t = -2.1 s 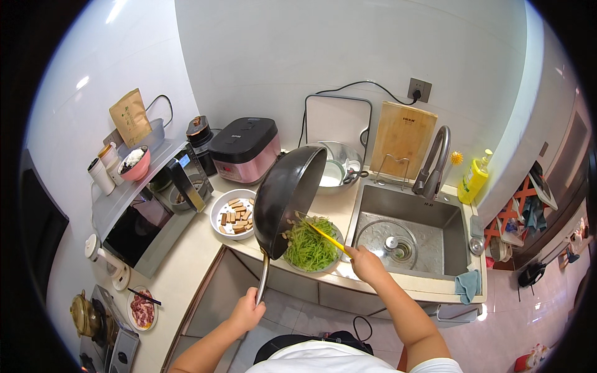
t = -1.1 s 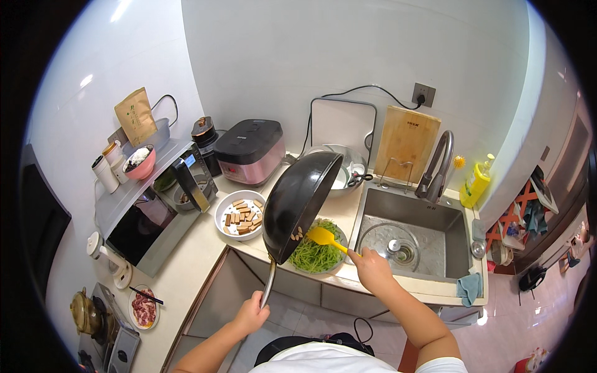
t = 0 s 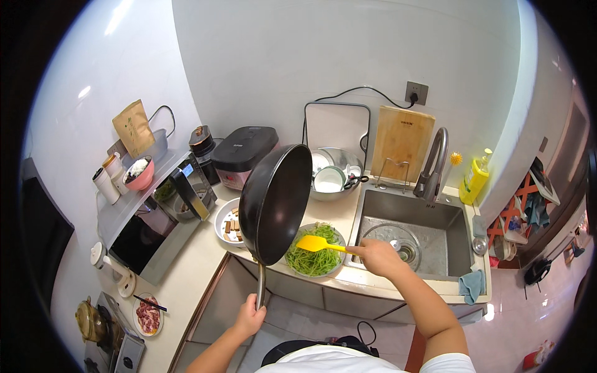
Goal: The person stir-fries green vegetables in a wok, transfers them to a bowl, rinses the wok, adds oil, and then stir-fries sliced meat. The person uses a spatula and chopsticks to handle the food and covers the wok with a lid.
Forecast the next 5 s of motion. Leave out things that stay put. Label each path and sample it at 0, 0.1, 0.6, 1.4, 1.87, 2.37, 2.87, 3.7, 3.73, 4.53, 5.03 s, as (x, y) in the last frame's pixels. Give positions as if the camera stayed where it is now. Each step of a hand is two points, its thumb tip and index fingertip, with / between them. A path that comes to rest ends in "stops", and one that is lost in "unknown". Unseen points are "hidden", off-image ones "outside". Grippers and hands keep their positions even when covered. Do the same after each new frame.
black wok with steel handle: (276, 204) (272, 206) (250, 213) (231, 211) (225, 212) (218, 213) (221, 214) (219, 217) (219, 217) (194, 230) (196, 248)
yellow spatula: (327, 246) (333, 244) (334, 240) (327, 240) (312, 260) (320, 265) (324, 241) (349, 233) (350, 234) (311, 226) (316, 217)
plate of green vegetables: (314, 251) (314, 251) (314, 251) (314, 251) (314, 251) (314, 251) (314, 251) (314, 251) (314, 251) (300, 235) (298, 233)
left hand: (264, 307)/(261, 304) (263, 309)/(259, 306) (259, 315)/(255, 312) (249, 313)/(246, 306) unknown
right hand: (365, 256)/(349, 250) (371, 253)/(358, 246) (361, 255)/(354, 247) (360, 251)/(348, 243) (342, 271)/(330, 263) (355, 275)/(342, 267) (349, 250)/(341, 245) (368, 258)/(369, 252) (368, 261)/(372, 256) (315, 254)/(322, 251) (331, 241)/(336, 237)

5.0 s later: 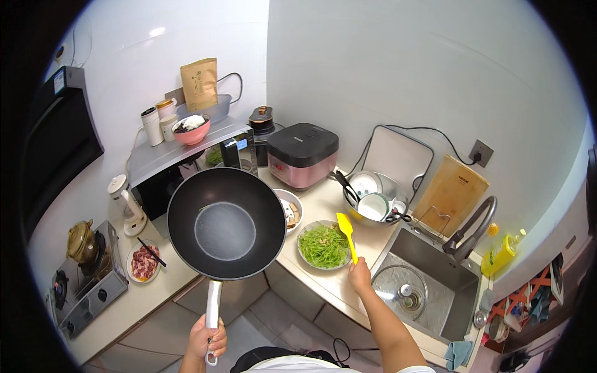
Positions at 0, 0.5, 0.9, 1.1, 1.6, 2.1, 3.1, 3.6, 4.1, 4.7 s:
black wok with steel handle: (227, 224) (229, 244) (252, 257) (305, 276) (426, 281) (437, 272) (433, 282) (416, 272) (390, 267) (411, 257)
glass lid: (400, 291) (400, 291) (400, 291) (400, 291) (400, 291) (400, 291) (400, 291) (400, 291) (394, 296) (455, 304)
left hand: (215, 329)/(219, 322) (212, 350)/(216, 342) (213, 358)/(218, 352) outside/(250, 367) (377, 351)/(380, 348) (392, 336)/(391, 334) (385, 352)/(389, 349) (377, 360)/(380, 353) (372, 367)/(363, 353) (381, 353)/(380, 346)
right hand: (353, 264)/(358, 262) (352, 260)/(360, 255) (390, 305)/(394, 301) (430, 296)/(433, 294) (457, 251)/(459, 247) (458, 281)/(454, 281) (454, 290)/(451, 289) (451, 257)/(451, 256) (395, 296)/(402, 288) (460, 300)/(467, 292)

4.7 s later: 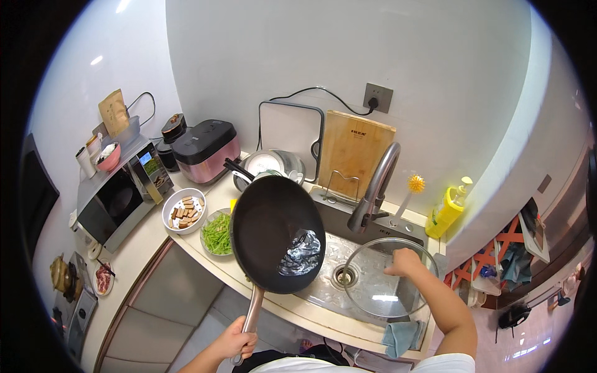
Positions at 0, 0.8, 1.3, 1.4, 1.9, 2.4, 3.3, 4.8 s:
black wok with steel handle: (278, 234) (314, 228) (230, 231) (209, 241) (107, 313) (87, 364) hidden hidden
glass lid: (391, 277) (405, 288) (368, 286) (356, 285) (199, 270) (151, 256) (151, 239) (140, 243)
left hand: (256, 338)/(255, 330) (264, 330)/(259, 321) (232, 338)/(233, 331) (211, 349)/(213, 342) outside outside unknown
right hand: (387, 273)/(398, 262) (405, 289)/(418, 276) (371, 291)/(383, 280) (357, 289)/(369, 277) (189, 273)/(192, 256) (141, 255)/(146, 243) (145, 237)/(148, 225) (80, 349)/(78, 345)

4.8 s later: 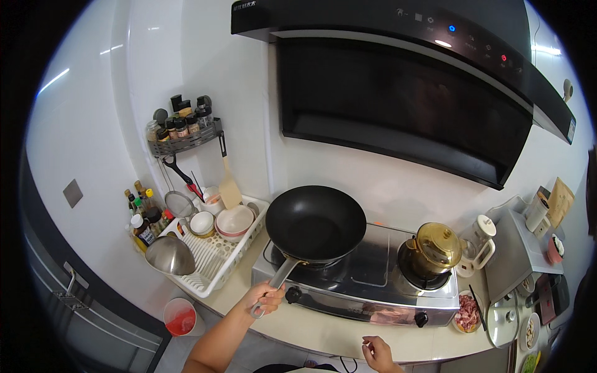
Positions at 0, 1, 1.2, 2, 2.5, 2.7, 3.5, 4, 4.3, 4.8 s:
yellow oil bottle: (137, 242) (137, 242) (137, 242) (137, 242) (137, 242) (137, 242) (143, 243) (124, 265) (165, 315) (208, 350)
left hand: (275, 288)/(283, 287) (220, 338)/(221, 338) (217, 336)/(218, 336) (204, 322)/(203, 322) (201, 328)/(200, 329) (195, 323)/(194, 324) (148, 245)/(140, 239) (127, 266)/(122, 261) (189, 318)/(196, 308) (250, 355)/(254, 336)
right hand: (363, 348)/(364, 340) (295, 297)/(302, 302) (295, 295)/(301, 301) (292, 293)/(297, 299) (298, 294)/(307, 299) (303, 293)/(309, 300) (303, 372)/outside (271, 352)/(276, 350) (205, 333)/(198, 312) (272, 359)/(264, 331)

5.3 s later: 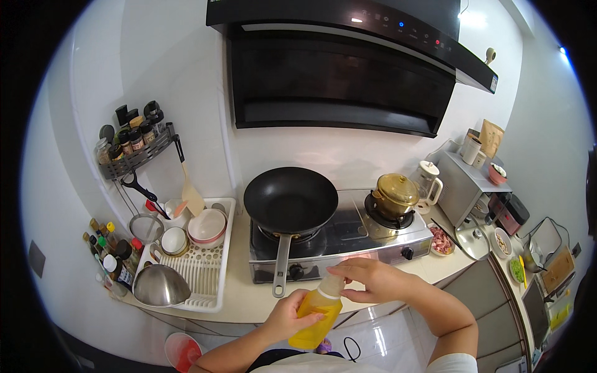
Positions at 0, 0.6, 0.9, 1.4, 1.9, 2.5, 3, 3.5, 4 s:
yellow oil bottle: (316, 317) (329, 299) (340, 296) (356, 249) (360, 166) (350, 169) (321, 171) (346, 168) (361, 182)
left hand: (322, 315)/(317, 299) (334, 303)/(322, 286) (340, 301)/(333, 285) (339, 277)/(326, 254) (302, 310)/(299, 314) (300, 309)/(294, 314) (298, 308)/(292, 313) (296, 312)/(291, 317) (293, 321)/(287, 325)
right hand: (346, 292)/(332, 272) (356, 280)/(344, 259) (361, 252)/(346, 241) (351, 259)/(355, 242) (355, 176)/(354, 170) (346, 182)/(346, 179) (318, 183)/(318, 179) (339, 182)/(340, 176) (355, 188)/(356, 185)

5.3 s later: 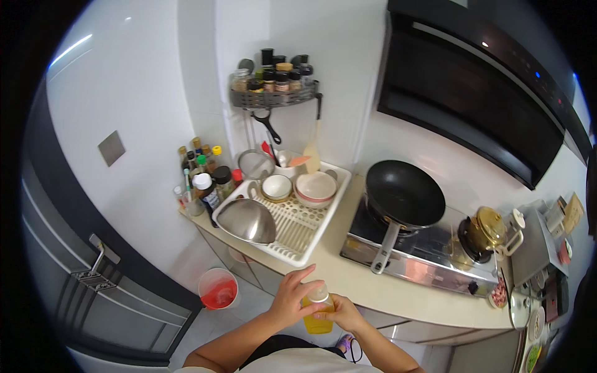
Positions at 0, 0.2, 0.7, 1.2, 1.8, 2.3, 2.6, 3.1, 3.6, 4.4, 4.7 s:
yellow oil bottle: (317, 311) (297, 300) (193, 235) (198, 210) (204, 207) stops
left hand: (322, 306)/(320, 280) (301, 307)/(295, 285) (202, 244)/(196, 239) (191, 208)/(195, 204) (249, 244)/(241, 233) (266, 310)/(265, 302) (294, 310)/(289, 310) (359, 295)/(354, 301) (367, 264)/(369, 273) (364, 261)/(370, 270) (354, 252)/(370, 261)
right hand: (317, 316)/(316, 304) (299, 306)/(299, 292) (307, 306)/(306, 296) (367, 333)/(368, 330) (372, 356)/(372, 355) (374, 358)/(374, 360) (387, 369)/(386, 369) (403, 363)/(402, 364) (399, 371)/outside stops

